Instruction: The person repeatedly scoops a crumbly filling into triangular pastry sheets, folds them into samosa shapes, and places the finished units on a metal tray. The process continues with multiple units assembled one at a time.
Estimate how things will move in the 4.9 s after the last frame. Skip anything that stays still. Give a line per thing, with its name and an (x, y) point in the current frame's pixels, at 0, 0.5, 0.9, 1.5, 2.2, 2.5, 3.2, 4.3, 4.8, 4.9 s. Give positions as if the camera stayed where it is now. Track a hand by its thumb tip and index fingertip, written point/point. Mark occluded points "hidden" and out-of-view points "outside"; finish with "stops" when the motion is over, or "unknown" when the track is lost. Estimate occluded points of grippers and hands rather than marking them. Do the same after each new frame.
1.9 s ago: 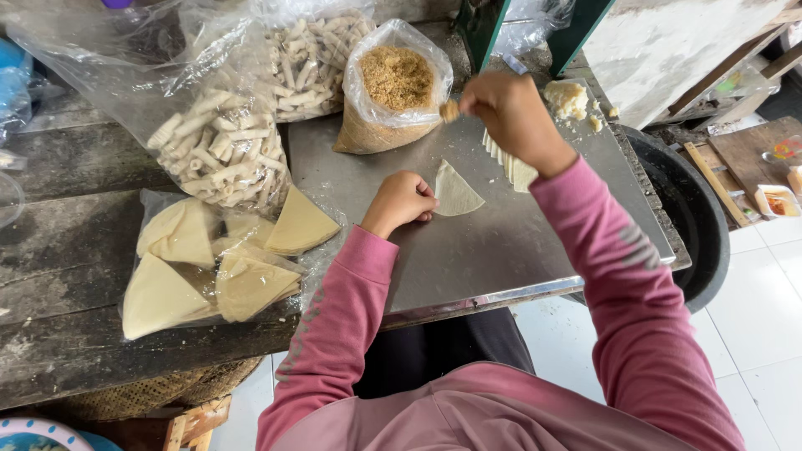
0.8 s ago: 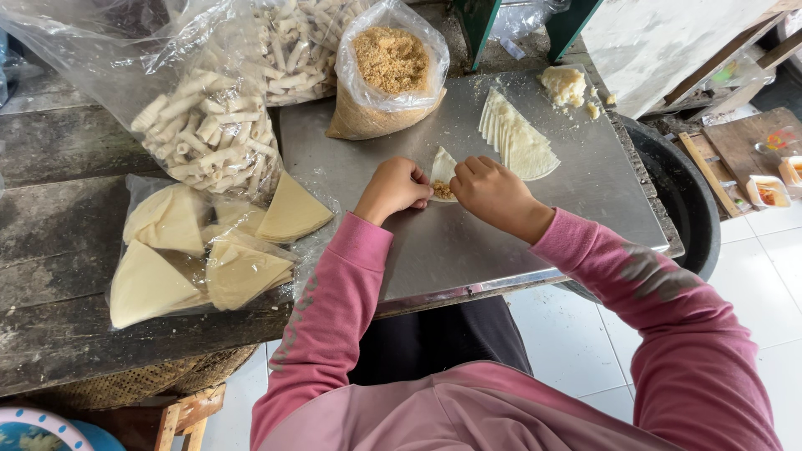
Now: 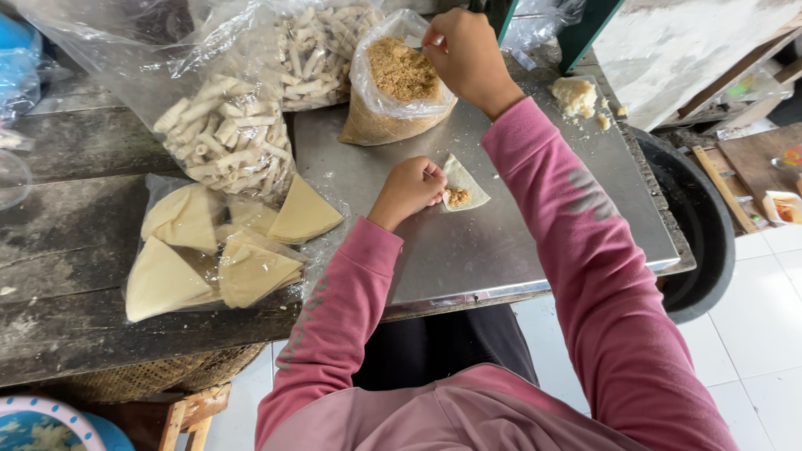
triangular pastry sheet: (461, 189) (465, 187) (466, 185) (460, 181) (459, 181) (456, 180) (457, 180) (459, 174) stops
left hand: (443, 178)/(440, 181) (455, 192)/(448, 181) (456, 192)/(449, 182) (455, 190)/(450, 179) (454, 191)/(448, 184) (454, 186)/(447, 180) (458, 201)/(447, 195) (453, 177)/(446, 174) stops
right hand: (423, 45)/(425, 38) (491, 192)/(501, 183) (487, 192)/(497, 184) (468, 198)/(465, 187) (463, 209)/(462, 194) (465, 186)/(464, 183) (470, 188)/(470, 183) (465, 177)/(468, 172) stops

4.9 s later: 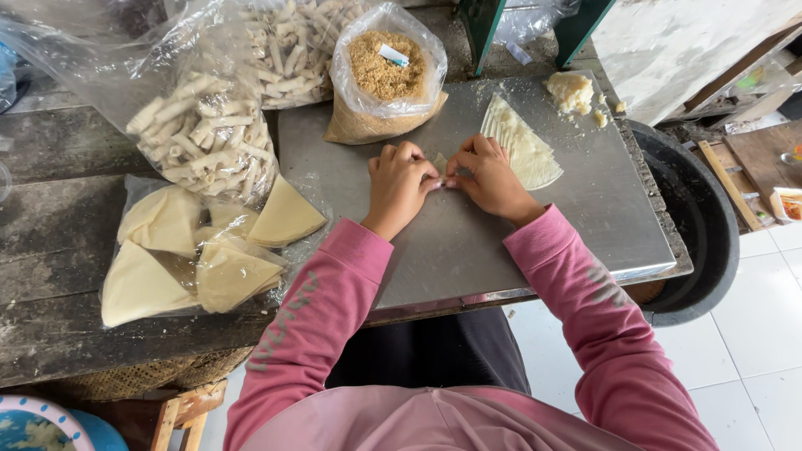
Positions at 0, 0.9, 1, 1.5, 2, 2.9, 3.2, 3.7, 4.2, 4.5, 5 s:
triangular pastry sheet: (442, 175) (438, 173) (440, 172) (431, 161) (436, 151) hidden hidden hidden hidden hidden hidden
triangular pastry sheet: (534, 162) (534, 162) (534, 162) (534, 162) (534, 162) (534, 162) (534, 162) (524, 159) (565, 101) (433, 172) (435, 191)
left hand: (441, 184)/(434, 177) (434, 175)/(430, 173) (432, 176)/(426, 173) (424, 166)/(428, 155) (425, 157)/(423, 154) (139, 28)/(108, 9) (431, 141)/(443, 132) (511, 169)/(512, 158) (480, 158)/(487, 151) (417, 169)/(420, 176) (423, 195)/(411, 184)
right hand: (449, 185)/(452, 174) (446, 172)/(447, 166) (448, 171)/(450, 164) (456, 172)/(438, 149) (467, 156)/(447, 141) (547, 110)/(545, 100) (532, 187)/(531, 168) (526, 164)/(528, 156) (553, 108)/(552, 108) (440, 191)/(435, 185) (409, 68)/(415, 53)

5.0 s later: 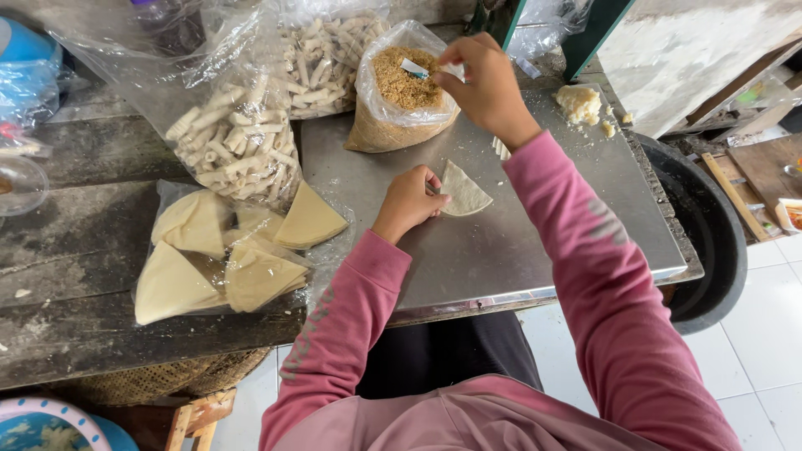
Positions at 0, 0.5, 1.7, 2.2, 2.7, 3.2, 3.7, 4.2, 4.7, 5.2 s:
small blue and white plastic scoop: (415, 69) (422, 59) (428, 84) (463, 146) hidden hidden hidden (420, 92) stops
right hand: (441, 78)/(447, 63) (435, 59)/(437, 55) (434, 71)/(425, 73) (474, 144)/(471, 149) (470, 195)/(467, 193) (479, 201)/(479, 198) (467, 91)/(467, 92) (478, 151)/(485, 147) (488, 205)/(496, 201) (487, 199)/(496, 198)

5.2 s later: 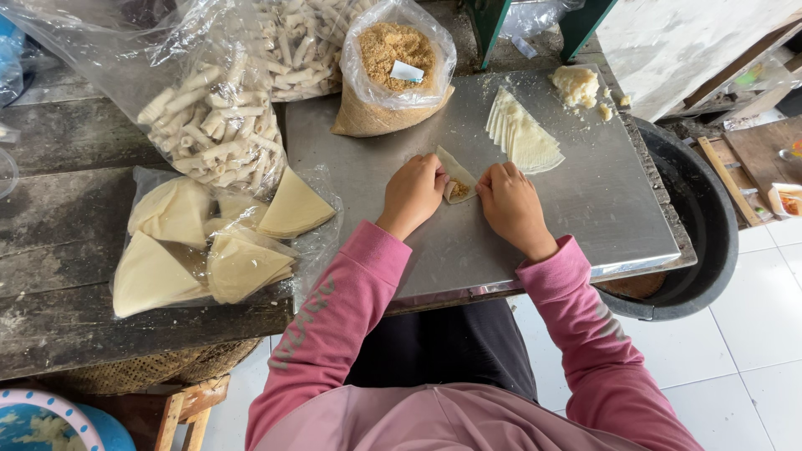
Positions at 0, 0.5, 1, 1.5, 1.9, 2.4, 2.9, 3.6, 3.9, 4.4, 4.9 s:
triangular pastry sheet: (457, 180) (451, 178) (451, 177) (451, 167) (455, 181) (450, 166) (454, 166) (453, 165) (450, 160) (449, 160) (440, 163)
left hand: (445, 175)/(438, 175) (445, 177)/(437, 173) (442, 205)/(442, 190) (450, 194)/(443, 183) (453, 180)/(442, 175) (442, 187)/(443, 184) (455, 183)/(443, 180) (453, 177)/(444, 175) (441, 162)/(436, 162) (450, 163)/(441, 163) (432, 153)/(427, 153)
right hand: (479, 185)/(487, 184) (461, 190)/(458, 178) (465, 196)/(452, 188) (456, 189)/(453, 183) (457, 187)/(457, 175) (458, 189)/(460, 183) (459, 183)/(464, 176) (460, 178)/(463, 168) (457, 162)/(460, 157) (455, 165)/(455, 157) (470, 172)/(449, 160)

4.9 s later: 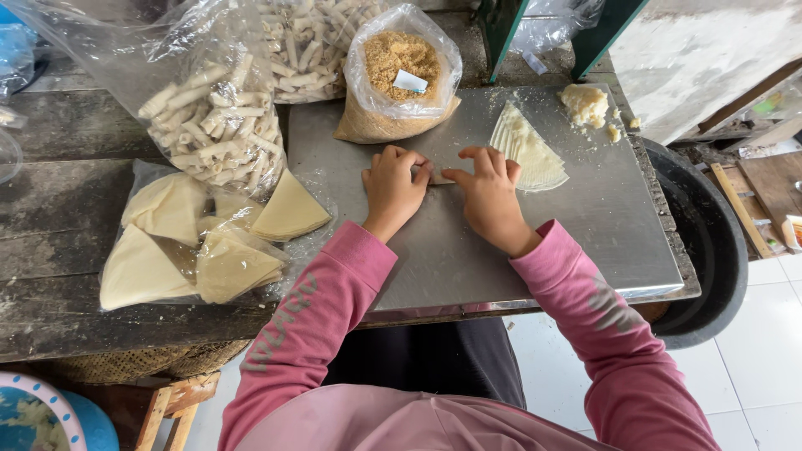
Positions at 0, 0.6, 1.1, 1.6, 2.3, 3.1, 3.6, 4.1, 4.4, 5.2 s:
small blue and white plastic scoop: (410, 83) (410, 83) (410, 83) (410, 83) (410, 83) (410, 83) (399, 86) hidden hidden (438, 123)
triangular pastry sheet: (437, 178) (438, 157) (221, 17) hidden hidden hidden hidden hidden hidden hidden
triangular pastry sheet: (540, 163) (540, 163) (540, 163) (539, 167) (537, 172) (463, 147) (445, 194) stops
left hand: (430, 167)/(425, 167) (426, 167)/(423, 161) (201, 70)/(191, 56) unknown
right hand: (467, 189)/(446, 175) (477, 164)/(456, 134) (424, 196)/(424, 186) (438, 72)/(445, 78) (527, 186)/(529, 165) (472, 154)/(466, 150) (404, 97)/(417, 73) (432, 61)/(433, 55) (442, 57)/(431, 63) (450, 118)/(449, 124)

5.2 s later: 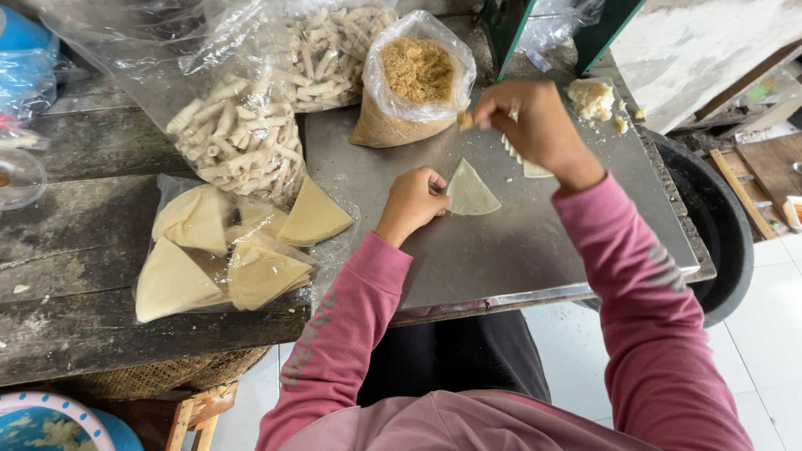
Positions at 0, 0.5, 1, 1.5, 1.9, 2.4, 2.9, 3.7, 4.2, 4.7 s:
small blue and white plastic scoop: (469, 119) hidden hidden hidden (429, 57) stops
left hand: (447, 198)/(441, 186) (448, 202)/(444, 189) (446, 202)/(443, 189) (457, 200)/(450, 189) (463, 201)/(460, 187) (467, 201)/(463, 184) (462, 204)/(465, 190) (467, 198)/(458, 188) stops
right hand: (480, 114)/(480, 120) (484, 200)/(475, 198) (490, 203)/(488, 204) (479, 89)/(481, 89) (481, 135)/(496, 119) (494, 199)/(502, 198) (475, 213)/(472, 202) (470, 200)/(479, 193) stops

